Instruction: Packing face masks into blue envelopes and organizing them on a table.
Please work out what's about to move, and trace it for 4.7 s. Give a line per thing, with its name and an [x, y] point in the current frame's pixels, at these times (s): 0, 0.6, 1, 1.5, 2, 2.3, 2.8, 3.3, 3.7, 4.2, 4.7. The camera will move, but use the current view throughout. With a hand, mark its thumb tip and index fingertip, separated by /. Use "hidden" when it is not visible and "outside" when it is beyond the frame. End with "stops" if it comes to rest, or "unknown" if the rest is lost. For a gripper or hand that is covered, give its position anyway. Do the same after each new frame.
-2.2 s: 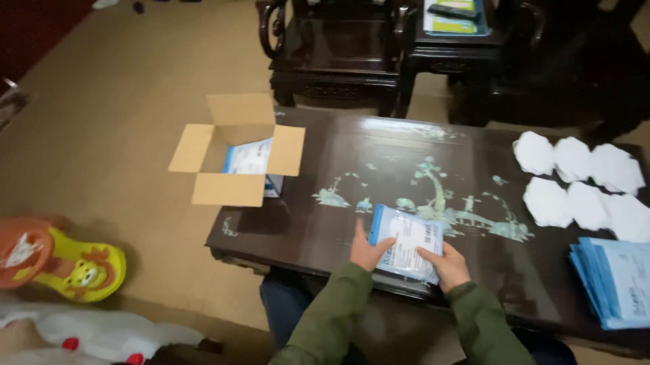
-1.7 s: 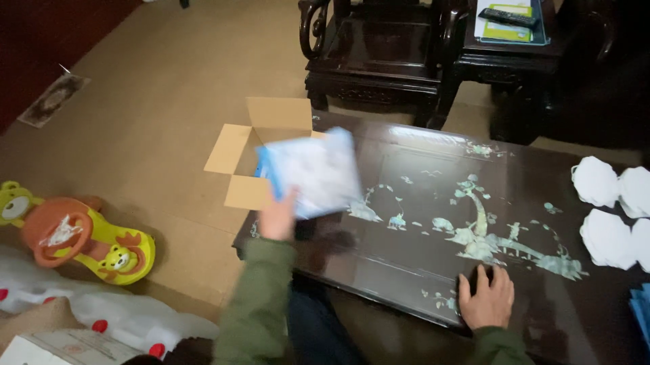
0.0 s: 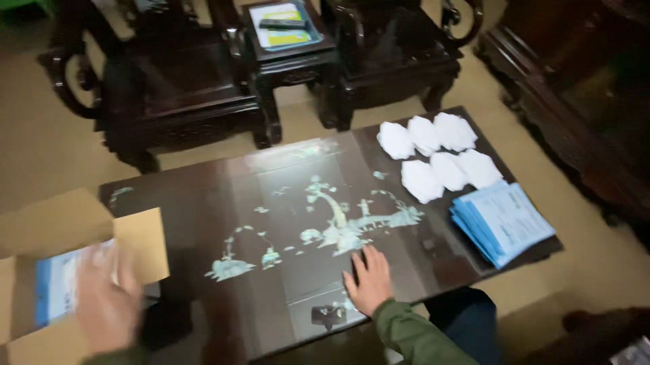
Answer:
stack of white face masks: [421, 180] [420, 179] [414, 179] [391, 198] [265, 283] [198, 300] stops
white face mask: hidden hidden hidden hidden hidden hidden hidden [196, 300] [250, 277] [316, 257] [314, 252]
left hand: [134, 259]/[124, 246] [287, 287]/[268, 274] [287, 283]/[269, 272] [290, 281]/[270, 272] [264, 282]/[252, 283] [199, 297]/[166, 300] [292, 288]/[281, 273] [204, 302]/[173, 312] [245, 286]/[237, 283] [305, 258]/[299, 259] [312, 267]/[308, 264]
right hand: [345, 274]/[354, 254] [425, 185]/[449, 192] [414, 183]/[439, 184] [389, 204]/[396, 200] [305, 281]/[316, 270] [345, 266]/[359, 245] [346, 267]/[360, 245] [347, 267]/[360, 247] [348, 261]/[363, 238] [325, 253]/[330, 261] [324, 262]/[324, 262]

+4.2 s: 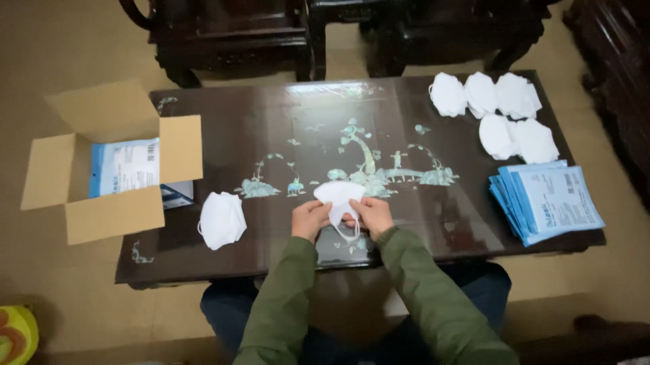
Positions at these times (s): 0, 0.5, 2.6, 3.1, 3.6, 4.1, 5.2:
white face mask: [339, 200] [339, 194] hidden hidden [302, 216] stops
blue mask envelope: hidden hidden [555, 198] [505, 148] [594, 142] [548, 199] [391, 194]
right hand: [349, 198]/[353, 206] [346, 206]/[347, 206] [524, 217]/[534, 203] [510, 192]/[487, 180] [628, 176]/[637, 165] [517, 215]/[519, 207] [370, 216]/[377, 210]

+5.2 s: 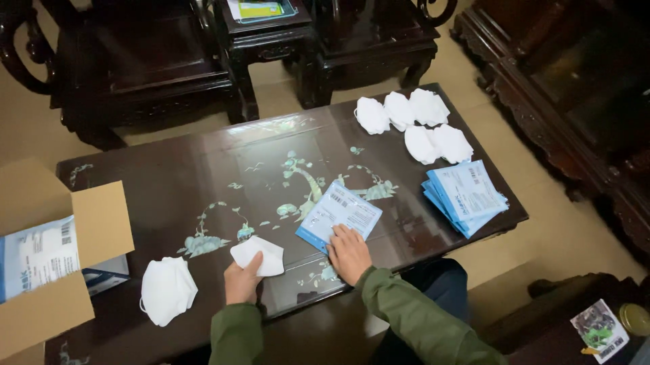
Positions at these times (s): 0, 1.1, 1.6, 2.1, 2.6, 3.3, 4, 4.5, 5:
white face mask: [258, 257] [315, 250] hidden hidden hidden hidden hidden hidden hidden
blue mask envelope: [339, 218] [336, 228] [326, 248] [326, 244] [339, 235] [369, 216] stops
white face mask: hidden hidden hidden hidden hidden hidden [172, 282] [272, 271] [289, 238]
left hand: [262, 250]/[257, 253] [301, 235]/[319, 243] [310, 254]/[298, 253] [313, 250]/[304, 248] [289, 252]/[278, 238] [267, 257]/[259, 249] [173, 290]/[148, 295] [267, 275]/[260, 274] [286, 249]/[283, 251]
right hand: [325, 244]/[331, 236] [323, 259]/[327, 253] [354, 242]/[361, 224] [321, 252]/[322, 231] [331, 239]/[332, 221] [307, 268]/[300, 249] [307, 268]/[302, 252] [304, 253]/[293, 240] [298, 245]/[299, 250]

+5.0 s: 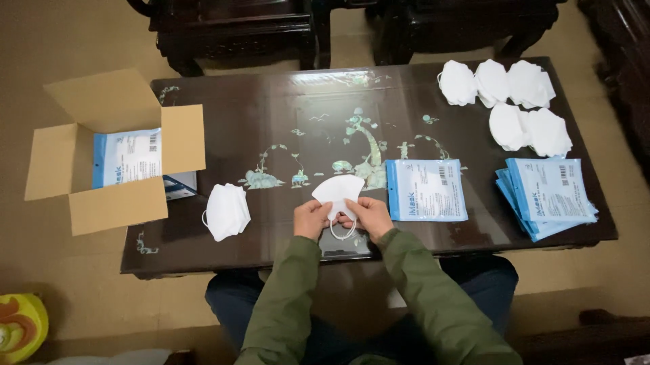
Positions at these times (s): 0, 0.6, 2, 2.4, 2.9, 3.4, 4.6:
blue mask envelope: [427, 190] [427, 190] [427, 191] [429, 189] [428, 188] [406, 195] [377, 210]
white face mask: [338, 194] [339, 217] [333, 213] [333, 214] [337, 214] [372, 218] hidden
left hand: [333, 203]/[330, 205] [333, 218]/[334, 209] [332, 207]/[333, 210] [332, 208]/[333, 211] [335, 208]/[339, 210] [374, 214]/[374, 216] [363, 213]/[358, 217]
right hand: [346, 202]/[346, 206] [359, 193]/[348, 199] [400, 200]/[410, 195] [404, 197]/[410, 189] [406, 199]/[409, 198] [392, 206]/[398, 209] [390, 215]/[395, 209]

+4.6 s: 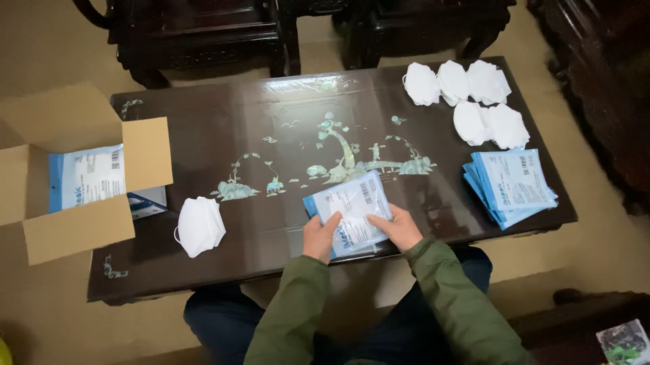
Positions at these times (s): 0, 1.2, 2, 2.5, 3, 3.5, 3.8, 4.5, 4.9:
blue mask envelope: [350, 213] [409, 191] [413, 190] [413, 190] [413, 190] [413, 190] [413, 190] [414, 190] [396, 192]
white face mask: hidden hidden [199, 220] [207, 218] [318, 202] [318, 204] [320, 226] [308, 220] [340, 222]
left hand: [337, 217]/[334, 221] [299, 220]/[281, 206] [203, 225]/[171, 230] [210, 226]/[205, 224] [311, 206]/[307, 206] [319, 216]/[315, 212] [314, 223]/[315, 215] [314, 212]/[311, 216] [347, 216]/[344, 218]
right hand: [363, 216]/[368, 211] [401, 201]/[402, 183] [334, 221]/[337, 201] [335, 218]/[338, 198] [327, 205]/[327, 206] [328, 212]/[326, 208] [334, 210]/[331, 204] [383, 200]/[401, 190] [376, 208]/[381, 211]

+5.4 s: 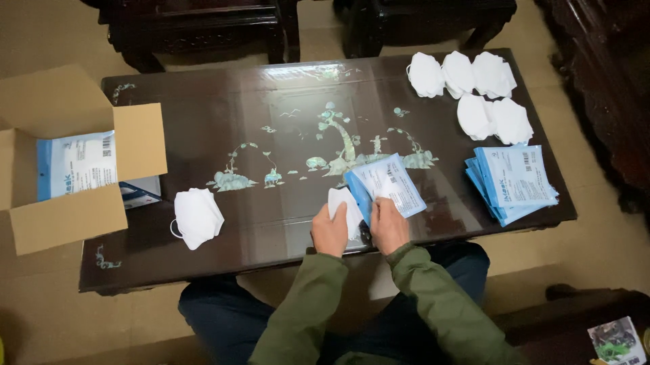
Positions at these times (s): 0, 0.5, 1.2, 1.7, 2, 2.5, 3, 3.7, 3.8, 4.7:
blue mask envelope: [386, 190] [377, 190] [353, 205] [346, 206] [345, 211] [372, 202] [426, 189] stops
left hand: [342, 207]/[339, 207] [355, 208]/[353, 210] [350, 207]/[348, 203] [340, 208]/[336, 210] [341, 214]/[311, 194] [317, 213]/[308, 195] [308, 215]/[295, 199] [224, 210]/[210, 198] [213, 220]/[210, 205] [204, 227]/[198, 229]
right hand: [373, 206]/[376, 205] [363, 213]/[366, 214] [376, 202]/[398, 180] [362, 217]/[370, 207] [345, 213]/[354, 192] [371, 204]/[374, 188] [421, 195]/[425, 175] [337, 215]/[343, 196] stops

